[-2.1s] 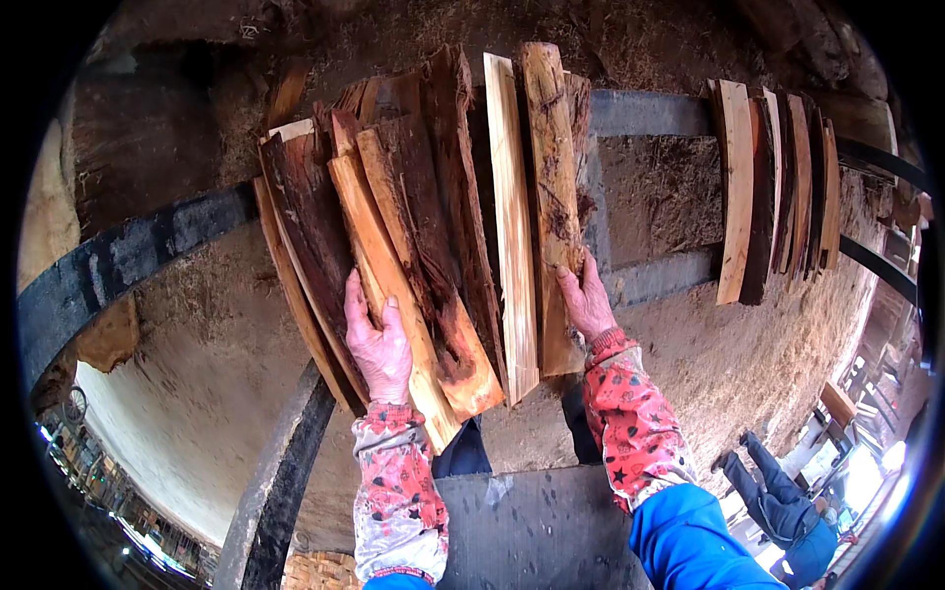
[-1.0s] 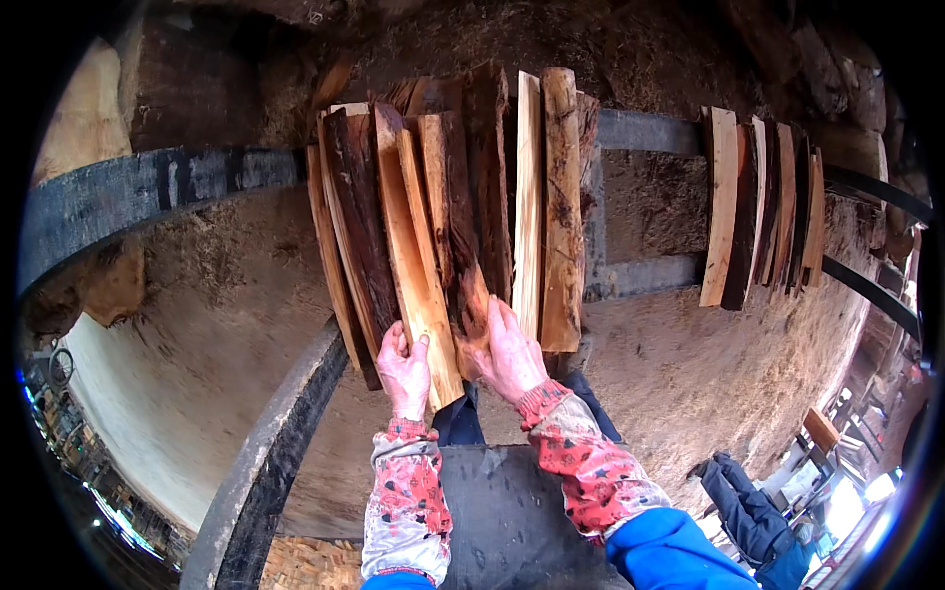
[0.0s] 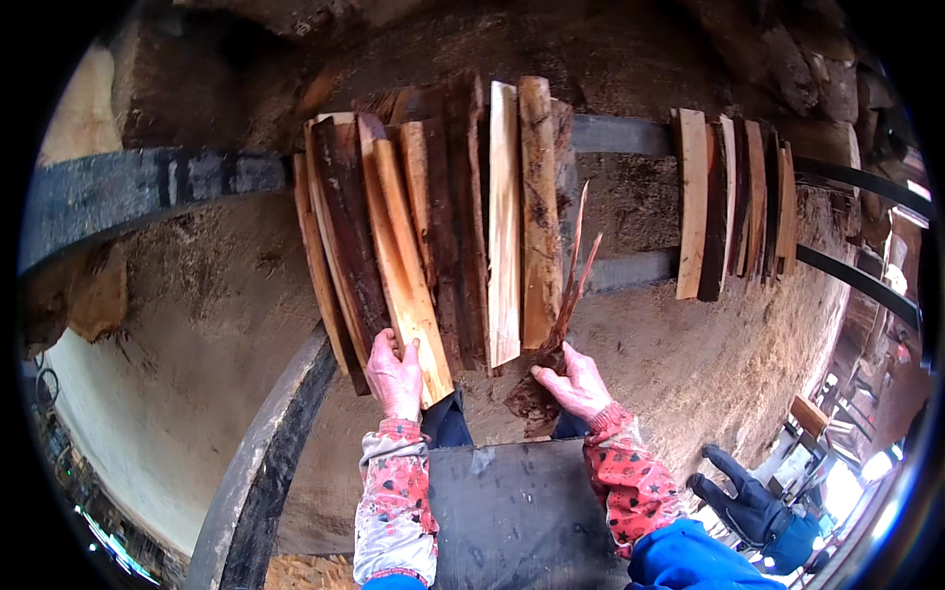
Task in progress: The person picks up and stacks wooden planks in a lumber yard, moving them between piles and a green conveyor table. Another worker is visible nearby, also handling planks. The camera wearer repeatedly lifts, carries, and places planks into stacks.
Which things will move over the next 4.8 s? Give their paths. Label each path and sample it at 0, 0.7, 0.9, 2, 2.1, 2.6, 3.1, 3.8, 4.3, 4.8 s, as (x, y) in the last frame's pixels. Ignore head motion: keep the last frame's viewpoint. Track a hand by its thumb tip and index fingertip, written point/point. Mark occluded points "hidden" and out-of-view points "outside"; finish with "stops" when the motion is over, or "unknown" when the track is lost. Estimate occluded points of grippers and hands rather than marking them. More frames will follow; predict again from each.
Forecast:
splintered forked wood piece: (558, 327) (555, 222) (523, 199) (505, 184) (505, 184) (505, 184) hidden hidden hidden hidden
left hand: (414, 339)/(394, 331) (463, 429)/(444, 421) (461, 432)/(443, 425) (585, 506)/(563, 497) (566, 506)/(545, 496) (545, 508)/(527, 494) (655, 486)/(648, 480) (731, 446)/(730, 445) (710, 505)/(710, 498) (679, 526)/(680, 522)
right hand: (537, 370)/(548, 347) (552, 210)/(552, 175) (534, 217)/(508, 190) (660, 455)/(660, 442) (643, 481)/(644, 470) (585, 546)/(584, 538) (580, 542)/(575, 536) (616, 549)/(606, 543) (578, 555)/(574, 551) (584, 577)/(578, 573)

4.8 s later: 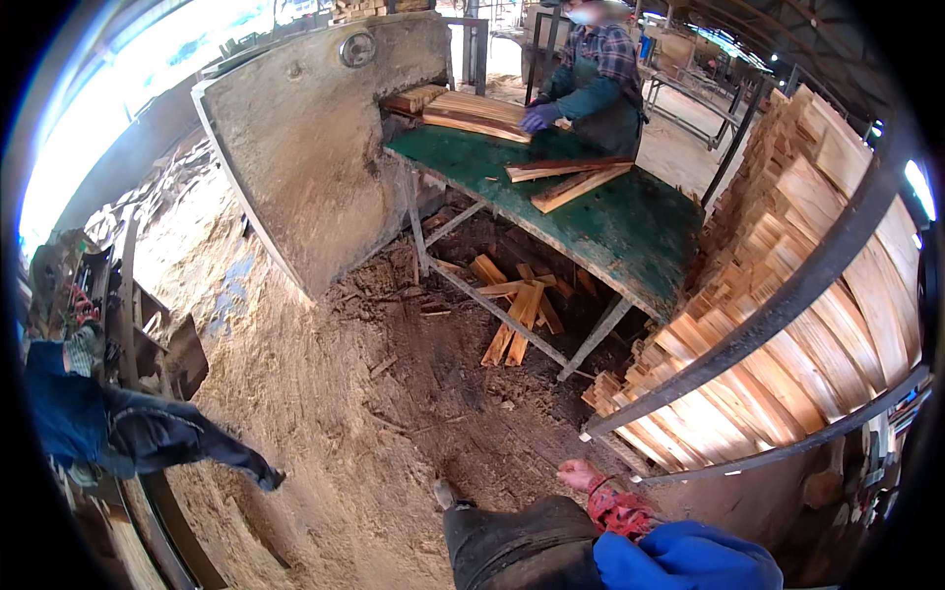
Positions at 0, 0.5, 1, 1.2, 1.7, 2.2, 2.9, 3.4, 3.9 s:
reddish bark-edged plank: (565, 167) (565, 167) (565, 167) (565, 167) (565, 167) (569, 171) (554, 181) (540, 179) (521, 247)
pale plank with brown bark side: (580, 186) (580, 186) (580, 186) (580, 186) (575, 190) (577, 195) (565, 184) (550, 185) (545, 241)
left hand: (441, 585)/(443, 588) (358, 444)/(358, 447) (453, 354)/(451, 357) (475, 272)/(472, 271) (511, 204)/(510, 191) (534, 212)/(534, 193) (521, 232)/(520, 227) (519, 231)/(515, 235) (505, 292)/(510, 296)
right hand: (554, 476)/(556, 471) (560, 421)/(563, 419) (561, 280)/(565, 274) (553, 245)/(561, 243) (543, 219)/(566, 227) (553, 231)/(566, 237) (510, 250)/(544, 235) (515, 232)/(537, 238) (506, 286)/(536, 288)

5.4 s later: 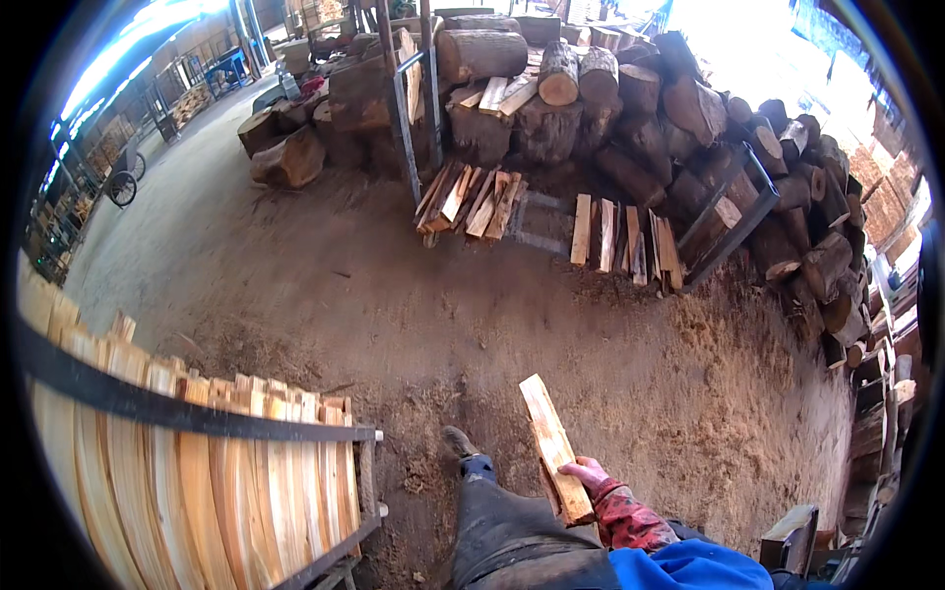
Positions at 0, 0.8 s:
reddish bark-edged plank: (545, 475) (449, 249)
pale plank with brown bark side: (554, 445) (465, 239)
left hand: (442, 582)/(445, 585) (402, 469)/(408, 476)
right hand: (562, 468)/(561, 466) (465, 254)/(468, 255)

